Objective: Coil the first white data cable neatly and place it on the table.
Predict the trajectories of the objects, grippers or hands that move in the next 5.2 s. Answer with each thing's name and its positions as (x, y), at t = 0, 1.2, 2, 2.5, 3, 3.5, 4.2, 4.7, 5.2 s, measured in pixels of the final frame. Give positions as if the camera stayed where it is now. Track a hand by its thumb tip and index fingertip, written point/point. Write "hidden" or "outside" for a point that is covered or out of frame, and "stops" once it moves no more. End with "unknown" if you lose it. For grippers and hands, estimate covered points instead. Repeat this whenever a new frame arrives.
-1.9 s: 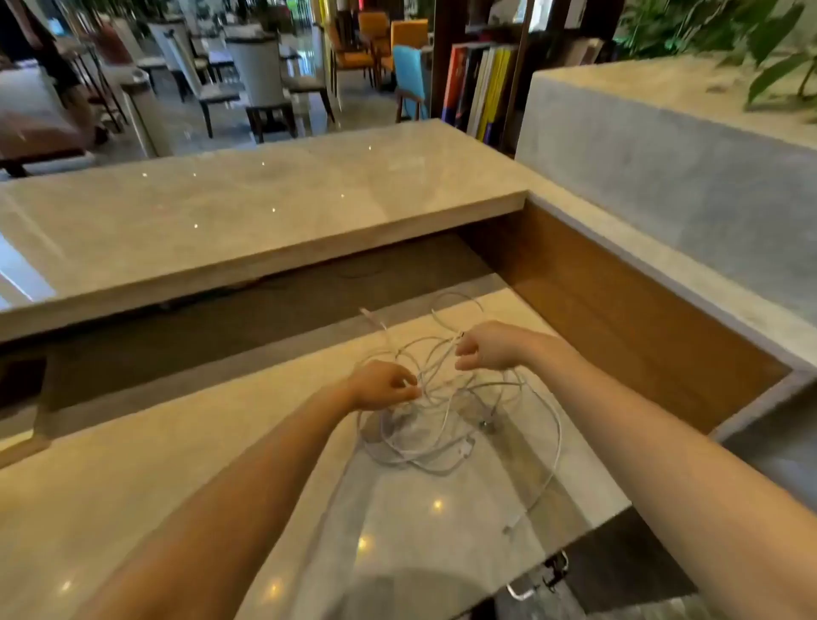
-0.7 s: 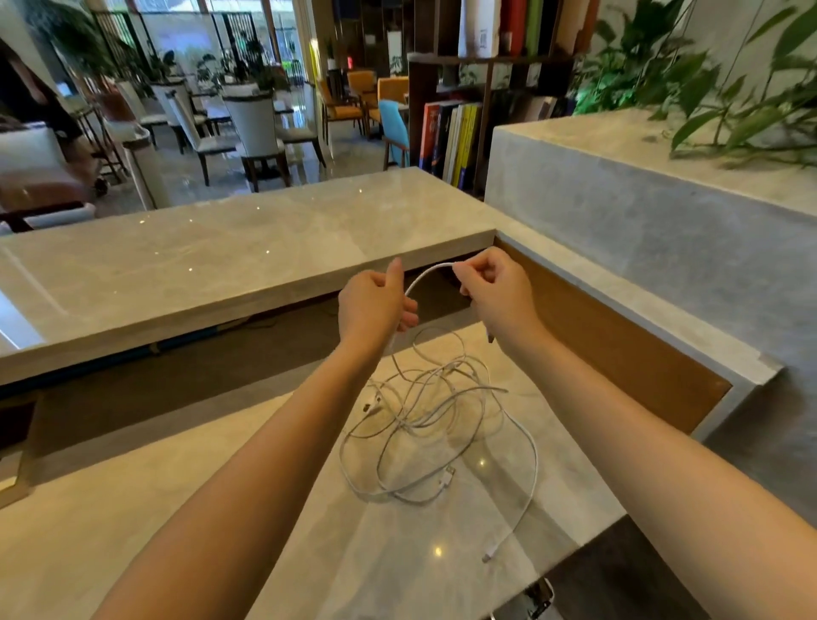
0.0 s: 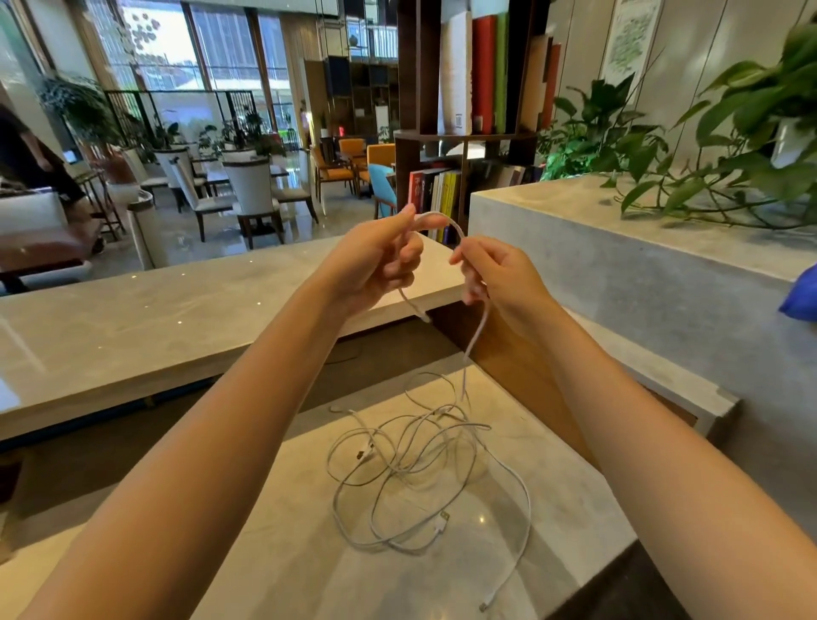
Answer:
white data cable: (475, 320) (447, 291) (424, 303) (418, 299) (429, 310) (418, 309) (419, 343) (433, 347) (409, 347)
left hand: (417, 210)/(446, 224) (397, 250)/(434, 247) (414, 267)/(439, 289) (393, 252)/(405, 273) (404, 274)/(420, 282) (391, 274)/(395, 286) (419, 299)/(434, 317) (415, 309)/(427, 328) (402, 305)/(410, 321)
right hand: (461, 241)/(446, 261) (454, 253)/(446, 278) (417, 248)/(410, 247) (427, 250)/(413, 291) (435, 278)/(441, 307) (469, 293)/(456, 315) (407, 312)/(411, 296) (432, 294)/(429, 295) (415, 331)/(407, 328)

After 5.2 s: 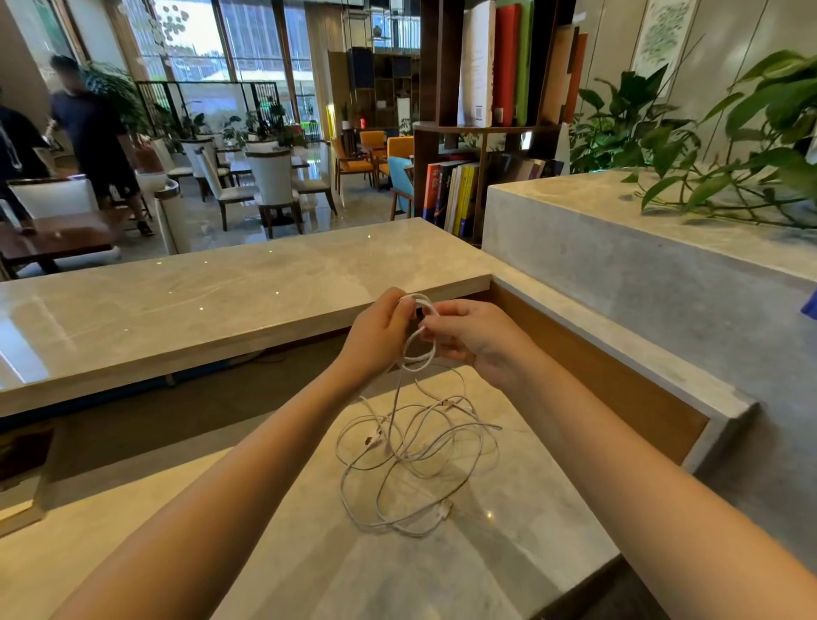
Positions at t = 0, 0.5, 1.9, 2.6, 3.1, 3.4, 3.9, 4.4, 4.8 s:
white data cable: (417, 335) (407, 334) (423, 341) (425, 357) (442, 330) (421, 356) (423, 372) (398, 406) (421, 424)
left hand: (412, 294)/(419, 309) (392, 298)/(402, 312) (400, 320)/(411, 329) (405, 352)/(417, 354) (333, 354)/(353, 351) (375, 354)/(390, 361) (418, 365)/(443, 376) (398, 373)/(407, 392) (405, 394)/(417, 409)
right hand: (424, 320)/(416, 317) (419, 327)/(423, 322) (434, 329)/(424, 324) (431, 331)/(433, 349) (459, 337)/(452, 336) (445, 346)/(434, 344) (445, 353)/(435, 356) (412, 388)/(411, 370) (434, 345)/(426, 353)

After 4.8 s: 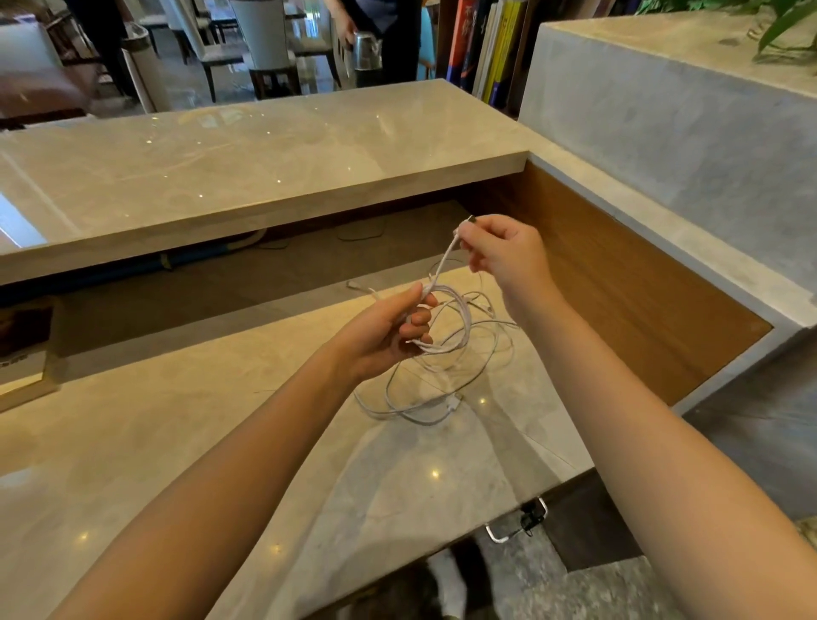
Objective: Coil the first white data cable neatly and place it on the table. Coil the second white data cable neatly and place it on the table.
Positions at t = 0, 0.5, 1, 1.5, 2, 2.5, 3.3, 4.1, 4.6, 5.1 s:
white data cable: (442, 317) (416, 309) (400, 313) (427, 302) (352, 318) (272, 325) (296, 315) stops
white data cable: (421, 384) (421, 384) (421, 384) (421, 384) (421, 384) (421, 384) (412, 392) (395, 267) (421, 222) (421, 223)
left hand: (423, 284)/(436, 301) (395, 286)/(403, 296) (389, 287)/(399, 303) (400, 291)/(414, 296) (332, 327)/(339, 321) (267, 332)/(270, 331) (406, 405)/(406, 398) (377, 226)/(391, 244) (361, 75)/(399, 115) (346, 125)/(371, 154)
right hand: (462, 227)/(452, 236) (453, 282)/(455, 279) (418, 302)/(407, 320) (427, 305)/(432, 313) (360, 329)/(358, 329) (378, 300)/(385, 296) (423, 407)/(422, 402) (402, 235)/(397, 236) (409, 141)/(402, 168) (418, 145)/(406, 167)

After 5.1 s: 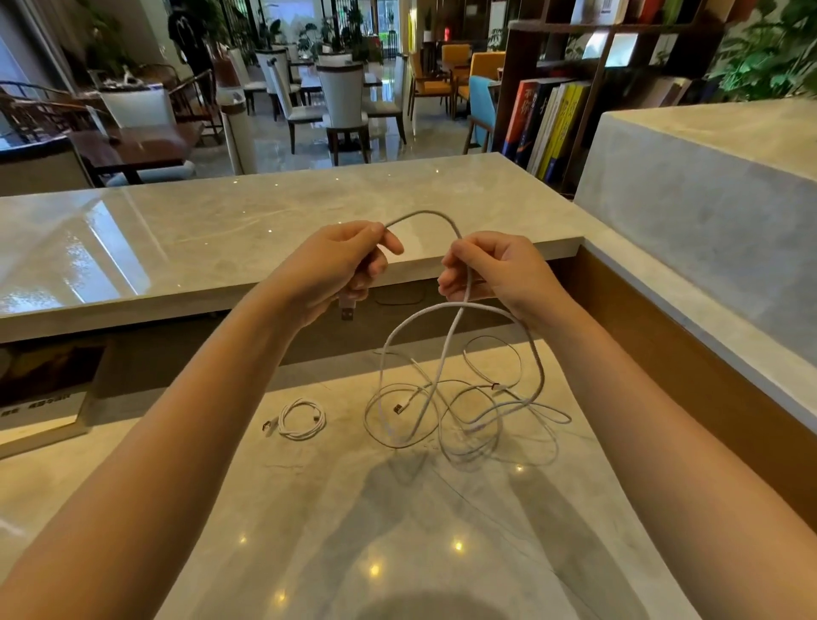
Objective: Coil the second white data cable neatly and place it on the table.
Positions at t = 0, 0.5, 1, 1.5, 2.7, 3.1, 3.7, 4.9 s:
white data cable: (453, 320) (415, 294) (424, 304) (412, 317) (448, 282) (439, 305) (411, 304) (425, 330)
left hand: (379, 225)/(403, 253) (361, 227)/(385, 240) (390, 227)/(420, 238) (389, 197)/(407, 175) (407, 236)/(429, 243) (380, 203)/(400, 190) (403, 291)/(405, 319) (418, 306)/(426, 323)
right hand: (455, 245)/(441, 264) (439, 299)/(431, 324) (442, 252)/(426, 257) (410, 307)/(409, 325) (470, 249)/(458, 278) (428, 320)/(422, 349) (406, 301)/(418, 296) (430, 244)/(417, 265)

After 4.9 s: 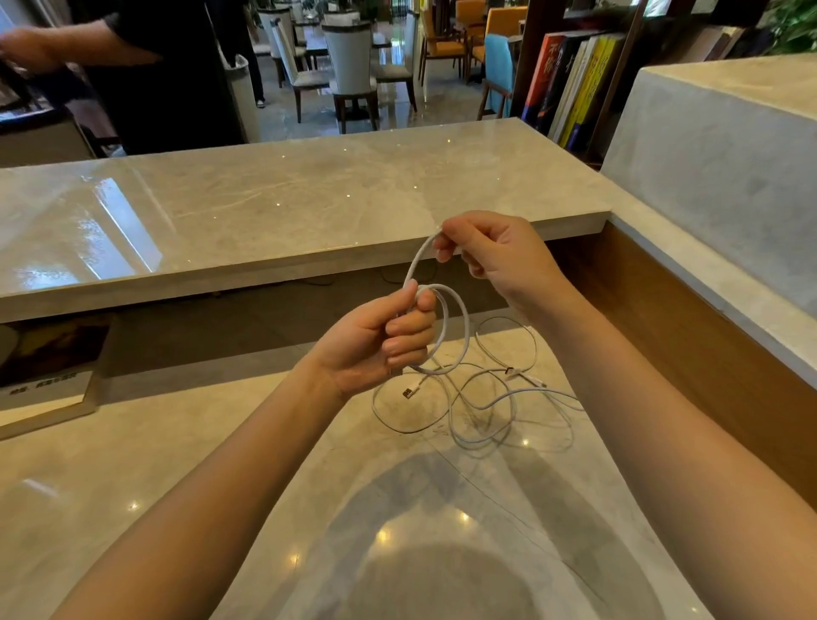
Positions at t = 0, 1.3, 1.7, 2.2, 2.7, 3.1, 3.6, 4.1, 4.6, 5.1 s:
white data cable: (437, 313) (425, 311) (437, 295) (412, 298) (417, 301) (419, 301) (402, 264) (412, 271) (404, 280) (406, 276)
left hand: (431, 290)/(440, 309) (390, 262)/(418, 290) (405, 275)/(422, 288) (375, 260)/(393, 280) (380, 265)/(408, 274) (390, 270)/(406, 282) (360, 225)/(375, 237) (384, 244)/(398, 262) (385, 251)/(398, 266) (371, 243)/(393, 248)
right hand: (445, 220)/(430, 244) (444, 257)/(438, 280) (460, 227)/(438, 249) (428, 263)/(409, 287) (431, 268)/(420, 276) (434, 260)/(422, 277) (446, 238)/(430, 250) (425, 254)/(413, 266) (407, 275)/(404, 287) (428, 278)/(439, 276)

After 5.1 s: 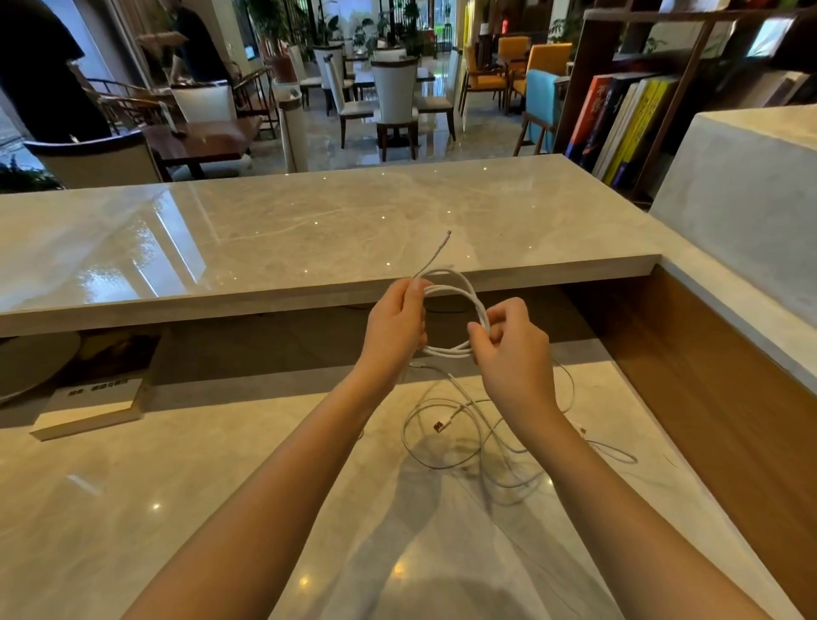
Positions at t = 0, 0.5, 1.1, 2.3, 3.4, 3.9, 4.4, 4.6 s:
white data cable: (449, 313) (449, 324) (422, 325) (457, 314) (435, 330) (433, 316) (427, 324) (423, 323)
left hand: (418, 279)/(438, 285) (438, 301)/(445, 266) (393, 295)/(407, 300) (430, 296)/(442, 312) (422, 299)/(425, 313) (401, 286)/(414, 300) (393, 288)/(413, 286) (399, 280)/(416, 280)
right hand: (472, 317)/(483, 315) (469, 336)/(465, 338) (492, 320)/(472, 329) (470, 319)/(460, 315) (451, 361)/(450, 372) (496, 317)/(470, 331) (482, 346)/(485, 379) (482, 348)/(494, 380)

